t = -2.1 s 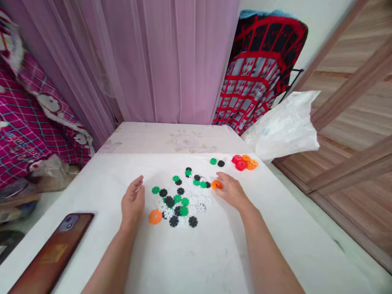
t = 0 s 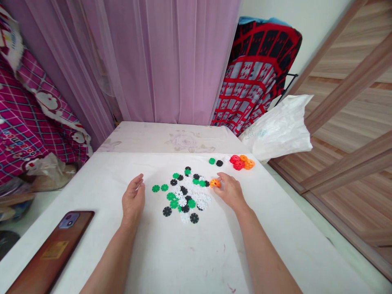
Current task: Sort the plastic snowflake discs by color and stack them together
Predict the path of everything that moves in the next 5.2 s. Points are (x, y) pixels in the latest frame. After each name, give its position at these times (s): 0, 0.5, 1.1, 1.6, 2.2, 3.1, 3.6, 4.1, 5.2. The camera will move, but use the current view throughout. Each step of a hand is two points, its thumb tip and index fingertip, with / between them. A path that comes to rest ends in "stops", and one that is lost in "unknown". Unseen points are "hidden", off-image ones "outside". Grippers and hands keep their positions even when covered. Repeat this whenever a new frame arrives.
orange snowflake disc: (214, 183) (218, 183) (252, 173) stops
orange snowflake disc: (217, 185) (219, 185) (252, 174) (253, 173) hidden hidden hidden hidden hidden
black snowflake disc: hidden hidden hidden hidden hidden (199, 204) (199, 204) (203, 206) (215, 188)
left hand: (143, 183)/(142, 176) (143, 183)/(142, 176) (144, 183)/(142, 175) (144, 183)/(142, 175) (161, 190)/(159, 180) (191, 218)/(191, 199) (173, 200)/(165, 187) (172, 202)/(170, 187) (157, 193)/(155, 185)
right hand: (216, 187)/(216, 175) (218, 187)/(215, 177) (247, 175)/(255, 166) (247, 173)/(256, 165) (213, 204)/(214, 191) (211, 193)/(205, 187) (208, 198)/(201, 195) (199, 207)/(198, 202) (207, 208)/(206, 205)

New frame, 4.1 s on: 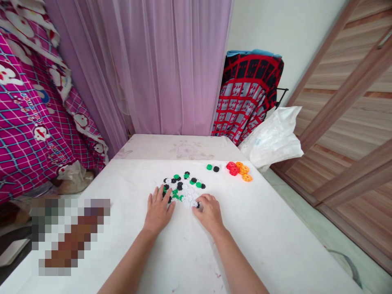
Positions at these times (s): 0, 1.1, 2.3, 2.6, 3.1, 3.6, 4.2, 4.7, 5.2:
black snowflake disc: (198, 205) (206, 187) stops
white snowflake disc: hidden hidden hidden hidden hidden (197, 196) (209, 200) (204, 204) (204, 203)
left hand: (172, 201)/(171, 189) (159, 192)/(158, 186) stops
right hand: (196, 207)/(195, 203) (203, 208)/(201, 205) (201, 206)/(201, 201) (198, 209)/(197, 205) (204, 206)/(204, 203) (198, 200)/(197, 195) (210, 202)/(209, 200) (206, 207)/(205, 200) (205, 207)/(201, 201)

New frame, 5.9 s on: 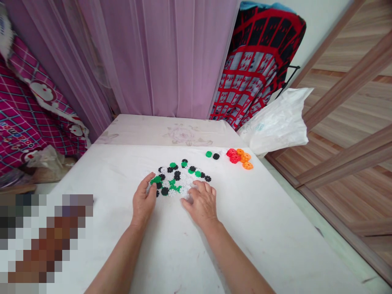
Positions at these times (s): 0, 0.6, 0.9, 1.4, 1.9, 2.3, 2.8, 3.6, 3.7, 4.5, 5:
black snowflake disc: (208, 179) (208, 179) (208, 179) (208, 179) (208, 179) (208, 179) (208, 177) (217, 154) stops
white snowflake disc: (187, 196) (187, 196) (221, 192) (204, 193) stops
right hand: (182, 198)/(187, 195) (186, 198)/(188, 196) (213, 190)/(215, 188) (206, 196)/(206, 192) (209, 201)/(209, 200) (209, 197)/(210, 198) (209, 179)/(208, 177) (216, 154)/(218, 153) (216, 154)/(218, 153) (206, 176)/(206, 171) (203, 177)/(202, 174)

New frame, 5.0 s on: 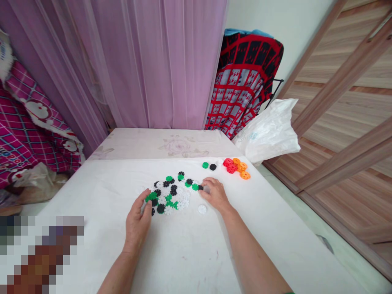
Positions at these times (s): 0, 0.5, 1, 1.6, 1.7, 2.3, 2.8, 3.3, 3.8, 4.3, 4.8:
black snowflake disc: (200, 188) (215, 169) (214, 165) (213, 167) (213, 167) (213, 167) (213, 167) (213, 167) (213, 167) (213, 167) hidden
green snowflake disc: (195, 187) (195, 187) (195, 187) (196, 185) (197, 186) (198, 182) (207, 165) stops
black snowflake disc: (189, 181) (189, 181) (189, 181) (189, 181) (189, 181) (189, 181) (189, 181) (189, 181) (189, 181) (188, 181) (211, 167)
right hand: (201, 190)/(200, 187) (214, 171)/(217, 169) (214, 166)/(216, 165) (201, 186)/(200, 183) (199, 188)/(197, 183) (199, 185)/(198, 183) (207, 165)/(209, 165) (207, 165)/(209, 164) (191, 184)/(189, 179) (189, 185)/(189, 180) (208, 168)/(209, 166)

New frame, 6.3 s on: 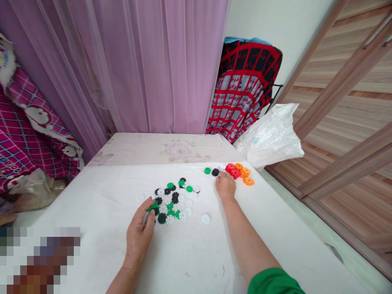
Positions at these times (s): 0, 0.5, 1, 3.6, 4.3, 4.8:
right hand: (220, 177)/(218, 172) (214, 179)/(210, 175) (203, 192)/(194, 191) (221, 172)/(219, 168) (219, 174)/(211, 168) (218, 173)/(213, 170)

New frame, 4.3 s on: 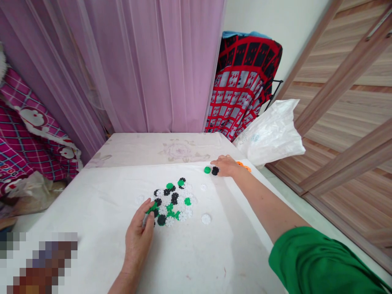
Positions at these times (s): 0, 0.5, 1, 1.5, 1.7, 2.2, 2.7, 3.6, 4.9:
black snowflake disc: (183, 180) (183, 180) (183, 180) (183, 180) (183, 180) (183, 180) (184, 180) hidden (215, 170)
green snowflake disc: (181, 183) (181, 183) (181, 183) (181, 183) (180, 183) hidden hidden (197, 186) (197, 186)
right hand: (219, 173)/(211, 166) (218, 172)/(213, 169) (217, 174)/(212, 172) (200, 175)/(195, 173) (187, 187)/(180, 187) (194, 185)/(188, 184) (185, 183)/(181, 179) unknown

